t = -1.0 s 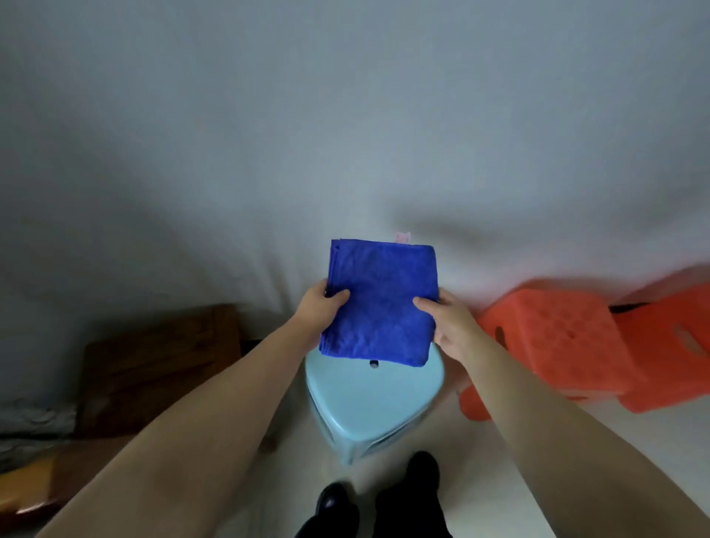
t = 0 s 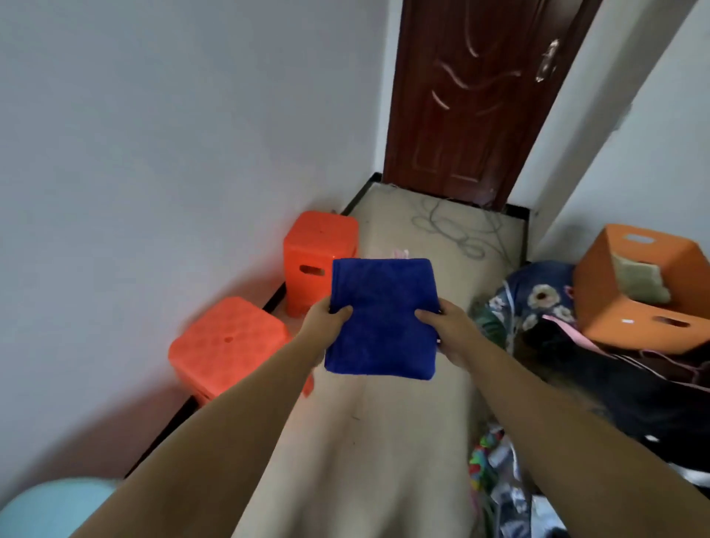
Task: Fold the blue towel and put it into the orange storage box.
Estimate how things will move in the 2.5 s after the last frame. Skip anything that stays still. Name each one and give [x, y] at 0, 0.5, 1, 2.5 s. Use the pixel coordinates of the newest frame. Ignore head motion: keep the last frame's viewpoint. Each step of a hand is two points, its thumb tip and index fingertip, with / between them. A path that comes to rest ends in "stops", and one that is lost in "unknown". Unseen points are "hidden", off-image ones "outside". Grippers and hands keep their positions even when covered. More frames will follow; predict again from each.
folded blue towel: [382, 317] [474, 233] [573, 208] [636, 324]
left hand: [349, 309]/[350, 300] [454, 218]/[455, 214] [560, 188]/[560, 192] [639, 312]/[632, 315]
right hand: [414, 311]/[413, 298] [501, 233]/[503, 228] [597, 216]/[600, 217] [639, 324]/[656, 347]

